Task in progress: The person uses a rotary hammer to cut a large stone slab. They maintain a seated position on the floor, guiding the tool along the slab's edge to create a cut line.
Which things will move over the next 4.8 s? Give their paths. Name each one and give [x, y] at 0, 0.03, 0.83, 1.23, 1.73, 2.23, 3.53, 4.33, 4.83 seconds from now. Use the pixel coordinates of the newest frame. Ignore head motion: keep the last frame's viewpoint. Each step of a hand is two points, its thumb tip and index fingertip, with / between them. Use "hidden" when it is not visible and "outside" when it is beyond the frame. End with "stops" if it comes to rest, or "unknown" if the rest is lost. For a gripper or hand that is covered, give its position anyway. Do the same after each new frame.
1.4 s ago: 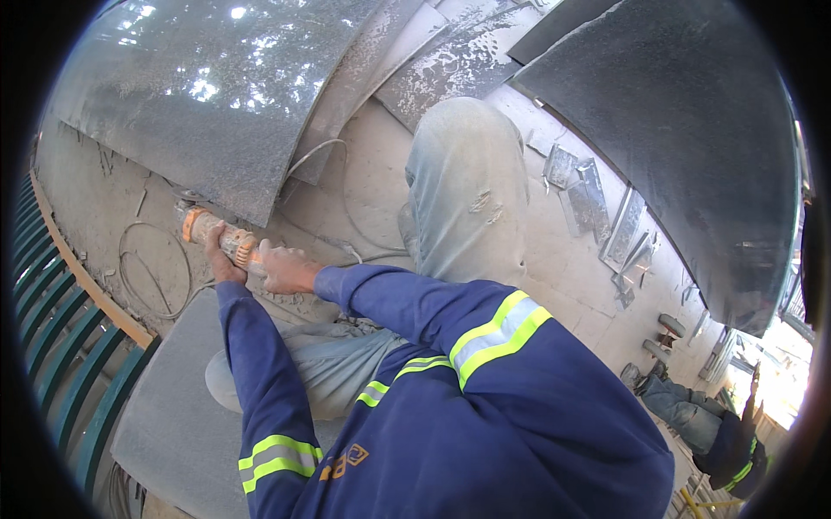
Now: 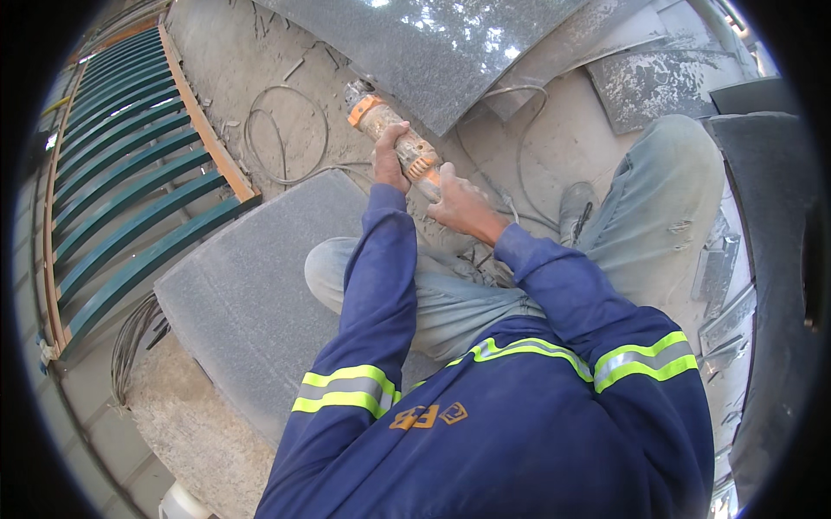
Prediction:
right hand: [436, 206]/[448, 183] [436, 205]/[448, 182] [431, 187]/[445, 165] [438, 201]/[451, 176] [434, 188]/[446, 167] [441, 203]/[454, 180] [442, 199]/[450, 178] [447, 215]/[459, 192] [440, 200]/[451, 179]

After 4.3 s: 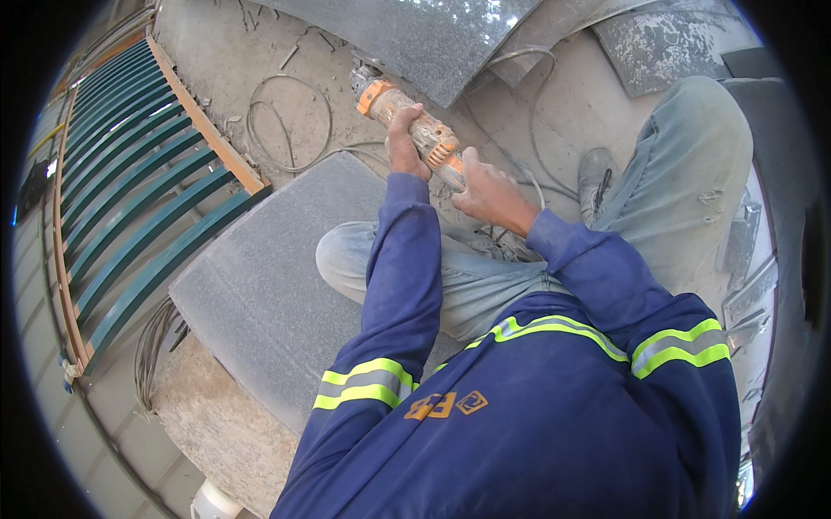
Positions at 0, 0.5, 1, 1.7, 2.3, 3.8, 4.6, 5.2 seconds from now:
left hand: [414, 107]/[419, 111] [406, 97]/[412, 100] [415, 101]/[418, 103] [405, 92]/[410, 96] [422, 109]/[425, 110] [409, 97]/[413, 100] [422, 111]/[426, 112] [422, 107]/[425, 109]
right hand: [463, 194]/[473, 170] [454, 179]/[463, 156] [458, 185]/[469, 162] [451, 173]/[459, 148] [467, 197]/[478, 173] [453, 179]/[465, 155] [468, 196]/[478, 173] [465, 192]/[475, 170]

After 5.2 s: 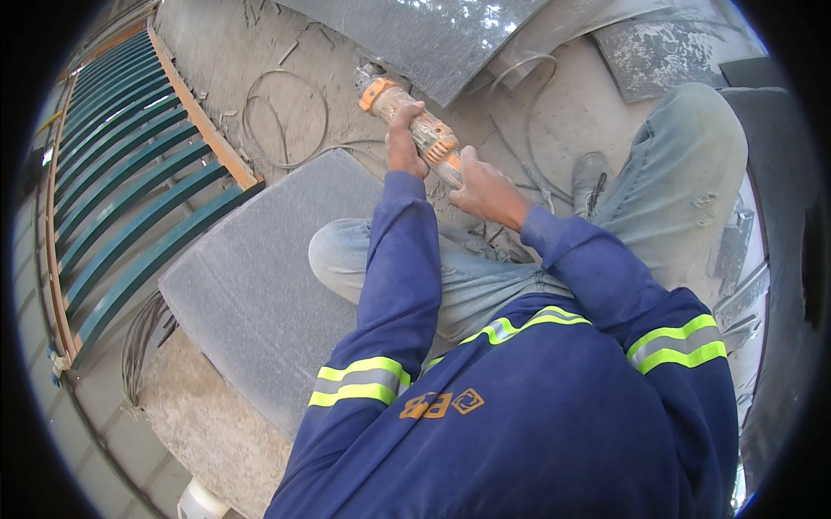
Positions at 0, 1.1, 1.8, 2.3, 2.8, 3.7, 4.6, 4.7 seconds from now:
orange and grey corded angle grinder: [415, 123] [424, 136] [417, 125] [425, 135] [417, 126] [431, 150] stops
left hand: [418, 106]/[422, 108] [430, 120]/[433, 122] [419, 106]/[422, 111] [428, 117]/[431, 121] [421, 109]/[424, 112] [438, 132]/[440, 136] [444, 138]/[446, 142] [445, 138]/[447, 141]
right hand: [459, 192]/[469, 170] [470, 208]/[483, 182] [459, 189]/[473, 166] [470, 205]/[483, 180] [462, 192]/[474, 168] [480, 226]/[492, 200] [481, 233]/[496, 205] [483, 232]/[497, 205]

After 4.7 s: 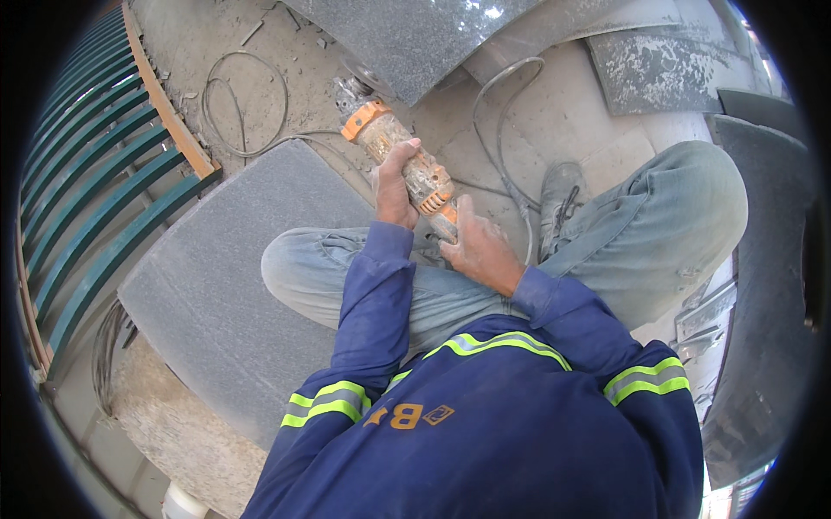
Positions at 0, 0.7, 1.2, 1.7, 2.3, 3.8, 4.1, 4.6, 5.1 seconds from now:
orange and grey corded angle grinder: [403, 157] [404, 156] [400, 151] [393, 142] [387, 129] [391, 137] [389, 136] [404, 156] [402, 157]
left hand: [412, 143]/[413, 145] [414, 145]/[419, 146] [411, 139]/[414, 140] [403, 128]/[408, 130] [390, 112]/[393, 113] [399, 120]/[402, 122] [394, 116]/[398, 120] [414, 140]/[416, 142] [415, 144]/[417, 147]
right hand: [446, 244]/[462, 217] [448, 240]/[464, 210] [443, 236]/[461, 206] [438, 224]/[454, 196] [426, 207]/[443, 179] [434, 215]/[451, 188] [431, 212]/[447, 185] [448, 240]/[464, 208] [446, 245]/[463, 214]

